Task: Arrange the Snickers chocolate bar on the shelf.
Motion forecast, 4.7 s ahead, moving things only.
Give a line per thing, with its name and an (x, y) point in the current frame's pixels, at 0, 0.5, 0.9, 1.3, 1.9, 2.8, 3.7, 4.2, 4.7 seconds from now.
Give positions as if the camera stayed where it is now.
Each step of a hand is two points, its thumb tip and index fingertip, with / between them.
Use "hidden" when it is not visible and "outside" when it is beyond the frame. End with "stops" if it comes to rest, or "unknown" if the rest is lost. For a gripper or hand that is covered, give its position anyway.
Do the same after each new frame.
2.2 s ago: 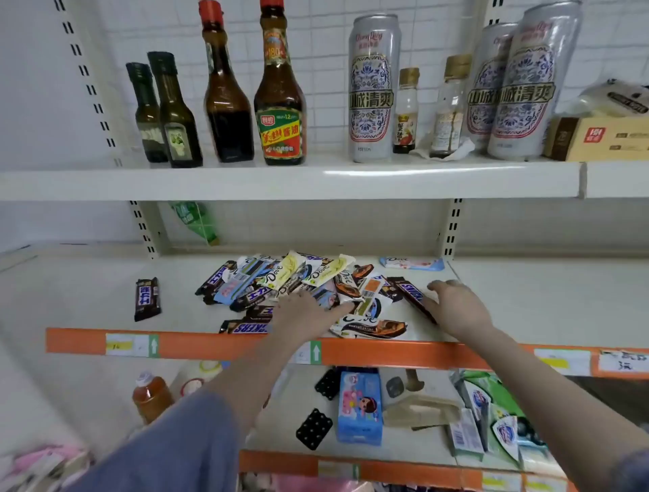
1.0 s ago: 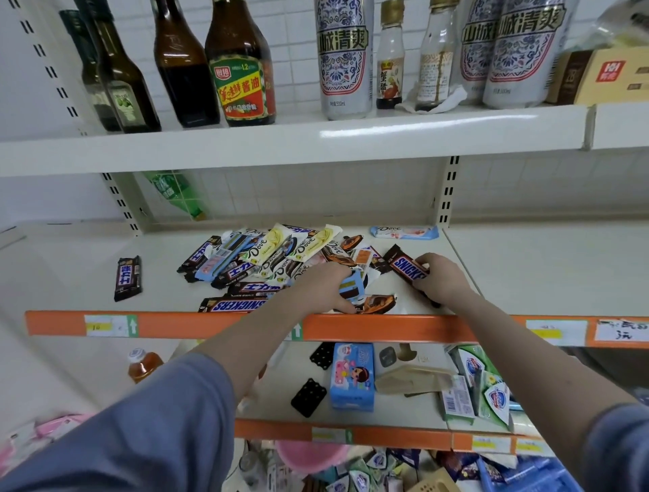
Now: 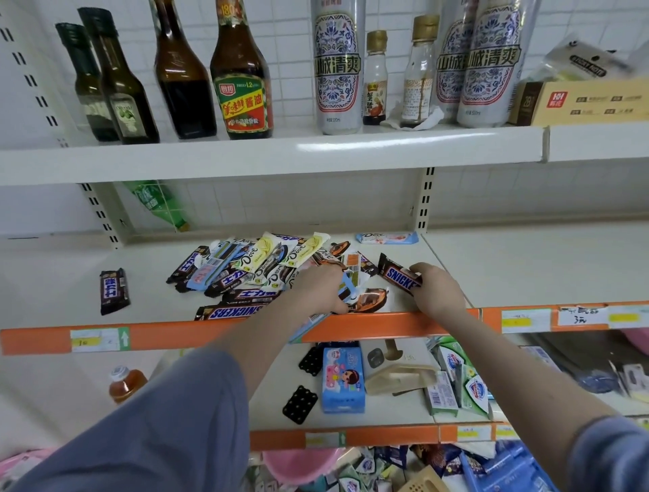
Snickers bar: (407, 279) (442, 279) (516, 275) (588, 262) (533, 253) (518, 258) (453, 233) stops
white and brown Dove bar: hidden (355, 247) (431, 248) (526, 231) (493, 230) (474, 235) (469, 233) (480, 232) (535, 235)
light blue Dove bar: (327, 307) (339, 299) (433, 304) (536, 285) (498, 271) (481, 276) (484, 272) (489, 275) (511, 278)
left hand: (346, 306)/(331, 288) (360, 262)/(350, 268) (443, 260)/(435, 267) (531, 248)/(532, 254) (499, 238)/(500, 244) (479, 238)/(479, 246) (472, 239)/(482, 242) (491, 242)/(487, 246) (539, 252)/(528, 251)
right hand: (416, 283)/(411, 267) (452, 290)/(448, 274) (534, 284)/(525, 269) (614, 264)/(602, 252) (561, 253)/(552, 245) (548, 259)/(540, 252) (479, 233)/(468, 225) (479, 230)/(473, 226) (563, 222)/(552, 219)

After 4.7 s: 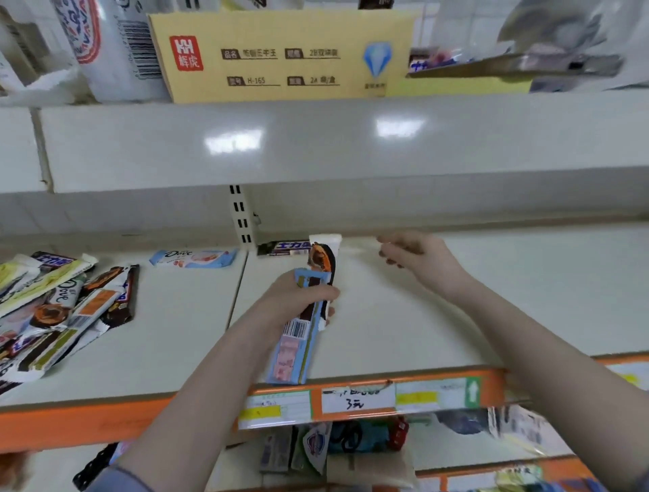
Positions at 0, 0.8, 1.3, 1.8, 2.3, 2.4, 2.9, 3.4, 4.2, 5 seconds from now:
white and brown Dove bar: (323, 270) (458, 269) (429, 279) (391, 248) (375, 243) stops
light blue Dove bar: (297, 329) (442, 308) (413, 318) (390, 323) (385, 321) (385, 321) (386, 322) (391, 299) (572, 262) (552, 275)
left hand: (340, 291)/(333, 287) (435, 276)/(441, 272) (412, 280)/(408, 279) (371, 289)/(371, 282) (366, 290)/(364, 280) (366, 290)/(365, 281) (364, 290)/(366, 282) (361, 268)/(369, 261) (524, 252)/(516, 252) (511, 255)/(517, 248)
right hand: (383, 246)/(376, 239) (487, 259)/(488, 251) (454, 292)/(436, 261) (412, 253)/(407, 241) (396, 248)/(394, 244) (396, 247)/(394, 246) (400, 248)/(394, 245) (433, 252)/(422, 239) (575, 271)/(561, 259) (545, 248)/(539, 236)

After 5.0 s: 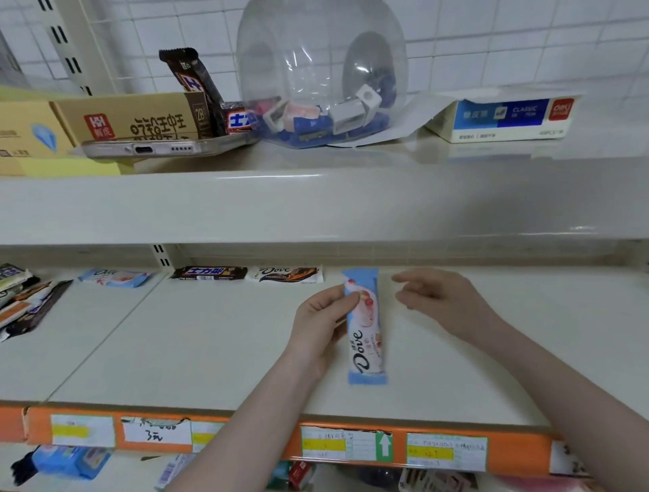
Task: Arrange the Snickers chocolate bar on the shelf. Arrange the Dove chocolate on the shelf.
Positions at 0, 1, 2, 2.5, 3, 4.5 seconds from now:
light blue Dove bar: (363, 327) (382, 321) (367, 274) stops
white and brown Dove bar: outside outside outside outside outside (33, 320)
left hand: (360, 300)/(367, 293) (356, 315)/(364, 310) (344, 333)/(332, 319) (349, 343)/(333, 312) (214, 348)/(205, 332) (21, 326)/(19, 300)
right hand: (397, 295)/(392, 282) (400, 335)/(389, 304) (376, 276)/(387, 278) (383, 277)/(378, 272) (282, 341)/(285, 325) (98, 277)/(119, 274)

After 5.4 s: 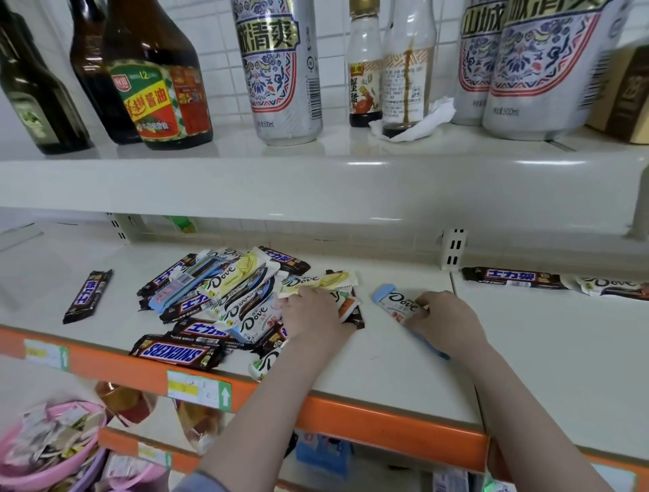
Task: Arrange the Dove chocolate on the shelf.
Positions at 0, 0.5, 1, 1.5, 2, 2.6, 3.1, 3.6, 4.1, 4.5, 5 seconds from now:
light blue Dove bar: (411, 318) (420, 323) (449, 323) (581, 361) outside outside outside outside outside outside outside
white and brown Dove bar: (341, 311) hidden hidden hidden hidden hidden hidden hidden hidden hidden outside
white and brown Dove bar: hidden (346, 303) (363, 309) (479, 333) outside outside outside outside outside outside outside
left hand: (354, 320)/(315, 295) (356, 314)/(328, 303) (364, 321)/(354, 309) (497, 336)/(482, 323) outside outside outside outside outside outside outside
right hand: (415, 310)/(415, 310) (420, 320)/(423, 312) (459, 342)/(454, 320) (598, 378)/(590, 358) outside outside outside outside outside outside outside

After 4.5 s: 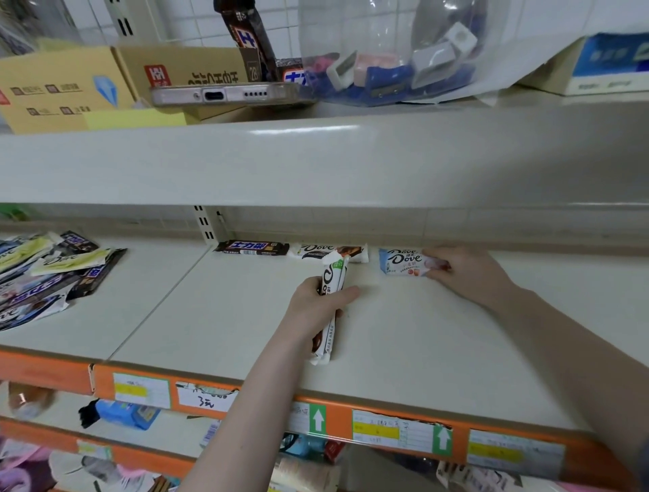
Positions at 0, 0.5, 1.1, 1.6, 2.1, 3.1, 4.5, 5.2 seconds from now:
white and brown Dove bar: hidden (338, 306) (355, 321) (355, 301) (360, 298) (304, 293) (319, 274) (333, 258)
white and brown Dove bar: (328, 306) (321, 301) (333, 312) (312, 330) (293, 327) (233, 305) (240, 292) (232, 292)
left hand: (357, 286)/(343, 292) (351, 294)/(345, 283) (370, 309)/(365, 291) (349, 309)/(350, 309) (339, 298)/(334, 293) (289, 288)/(281, 281) (271, 266)/(272, 270) (259, 266)/(257, 269)
right hand: (422, 270)/(423, 270) (409, 267)/(402, 252) (378, 283)/(370, 275) (386, 279)/(383, 275) (389, 280)/(393, 285) (327, 257)/(323, 247) (326, 291)/(325, 266) (337, 267)/(338, 248)

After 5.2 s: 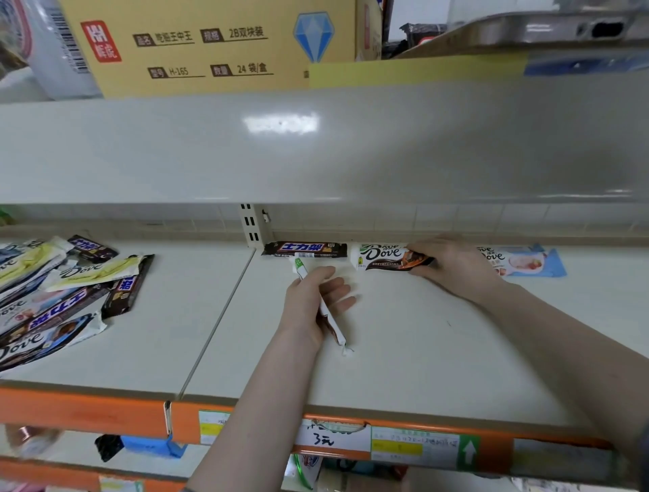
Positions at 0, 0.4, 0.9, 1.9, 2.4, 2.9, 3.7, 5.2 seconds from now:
white and brown Dove bar: (321, 304) (322, 304) (339, 294) (400, 295) (397, 265) (396, 265) (382, 275) hidden
left hand: (336, 271)/(333, 275) (337, 270)/(335, 274) (313, 249)/(331, 263) (371, 295)/(362, 271) (370, 273)/(369, 248) (374, 271)/(367, 247) (167, 344)/(137, 317) (89, 327)/(54, 295)
right hand: (412, 269)/(409, 248) (413, 267)/(409, 248) (411, 269)/(407, 260) (433, 316)/(424, 284) (436, 283)/(431, 266) (433, 274)/(425, 252) (268, 336)/(272, 304) (105, 281)/(124, 266)

